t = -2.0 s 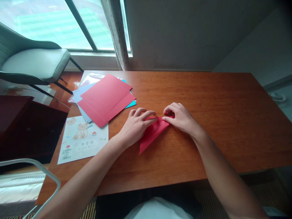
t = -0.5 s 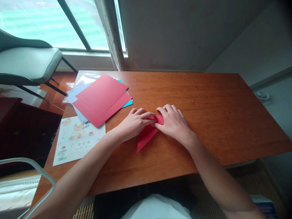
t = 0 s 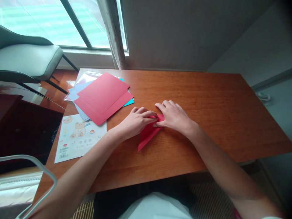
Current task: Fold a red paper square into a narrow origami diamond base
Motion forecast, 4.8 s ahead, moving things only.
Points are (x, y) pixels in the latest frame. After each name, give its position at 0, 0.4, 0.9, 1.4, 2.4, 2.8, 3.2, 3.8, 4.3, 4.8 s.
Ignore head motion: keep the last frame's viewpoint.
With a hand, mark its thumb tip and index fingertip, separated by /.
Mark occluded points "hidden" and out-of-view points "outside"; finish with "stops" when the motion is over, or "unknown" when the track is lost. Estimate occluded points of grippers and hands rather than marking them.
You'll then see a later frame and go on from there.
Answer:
right hand: (155, 125)/(156, 108) (156, 127)/(156, 108) (155, 127)/(156, 107) (157, 128)/(158, 108) (160, 126)/(166, 108) (164, 123)/(167, 107) (172, 115)/(174, 101) (165, 119)/(169, 104) (155, 131)/(160, 109) (147, 142)/(151, 116)

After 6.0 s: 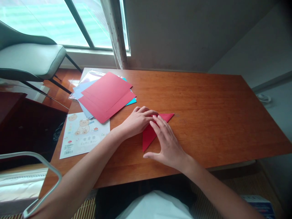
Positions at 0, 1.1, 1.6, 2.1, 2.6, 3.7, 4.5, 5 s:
red origami paper square: (151, 130) (151, 128) (155, 113) (153, 105) (149, 110) (159, 116) (158, 116) (154, 122)
left hand: (153, 122)/(157, 121) (142, 109)/(147, 106) (142, 104)/(144, 101) (148, 106)/(151, 107) (150, 110)/(147, 110) (157, 128)/(161, 121) (159, 137)/(165, 124) (158, 138)/(154, 129)
right hand: (145, 152)/(151, 122) (161, 136)/(154, 133) (166, 112)/(163, 105) (162, 102)/(161, 95) (153, 113)/(155, 96) (164, 111)/(168, 116) (165, 108)/(162, 107) (165, 127)/(157, 125)

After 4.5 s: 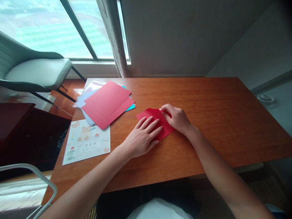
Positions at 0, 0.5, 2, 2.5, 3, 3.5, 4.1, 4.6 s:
red origami paper square: (156, 121) (153, 127) (153, 130) stops
left hand: (158, 141)/(163, 128) (157, 143)/(153, 134) (152, 170)/(153, 153) (151, 168)/(152, 150) (151, 168)/(153, 150) (150, 167)/(152, 150) (149, 166)/(151, 152) (149, 166)/(153, 150)
right hand: (163, 113)/(160, 112) (163, 132)/(155, 130) (160, 151)/(152, 142) (159, 153)/(152, 143) stops

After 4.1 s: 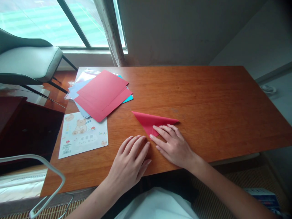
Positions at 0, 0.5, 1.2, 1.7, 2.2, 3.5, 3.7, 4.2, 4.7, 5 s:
left hand: (148, 158)/(150, 144) (148, 158)/(152, 143) (150, 157)/(151, 138) (150, 158)/(150, 137) (153, 158)/(154, 137) (155, 153)/(156, 134) stops
right hand: (157, 145)/(151, 137) (157, 145)/(151, 136) (158, 146)/(150, 136) (158, 146)/(151, 136) (161, 146)/(156, 134) (169, 143)/(169, 130) (170, 141)/(168, 129) (170, 141)/(169, 128) (170, 141)/(169, 128) (171, 142)/(169, 132)

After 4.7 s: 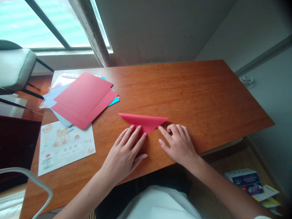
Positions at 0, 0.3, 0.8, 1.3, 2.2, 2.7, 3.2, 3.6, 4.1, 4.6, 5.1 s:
red origami paper square: (146, 122) (146, 123) (143, 123) (144, 122) (145, 123) (146, 123) (145, 123) (140, 124) (140, 123) (141, 123) (144, 123)
left hand: (145, 154)/(146, 134) (146, 154)/(147, 135) (138, 137)/(143, 133) (140, 131)/(144, 125) (138, 130)/(146, 120) (136, 131)/(144, 122) (137, 131)/(145, 122) (135, 130)/(131, 116) (129, 127)/(125, 114) (131, 127)/(129, 115) (130, 130)/(137, 118)
right hand: (161, 139)/(159, 127) (161, 141)/(158, 131) (148, 135)/(143, 127) (148, 130)/(144, 119) (147, 129)/(146, 116) (167, 129)/(168, 118) (148, 124)/(146, 114) (148, 125)/(147, 114) (140, 137)/(142, 118) (149, 118)/(149, 104) (145, 129)/(138, 120)

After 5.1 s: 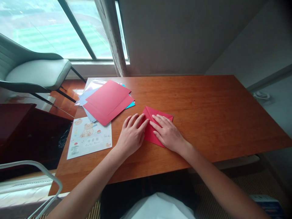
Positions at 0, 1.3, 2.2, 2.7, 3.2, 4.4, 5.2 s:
red origami paper square: (155, 126) (157, 132) (155, 133) stops
left hand: (143, 131)/(150, 120) (148, 126)/(151, 123) (150, 125)/(151, 121) (151, 125)/(157, 116) stops
right hand: (156, 131)/(150, 123) (170, 130)/(161, 123) (164, 137)/(157, 130) (163, 141)/(157, 129) (160, 142)/(156, 126) (163, 137)/(155, 128) (163, 135)/(156, 130)

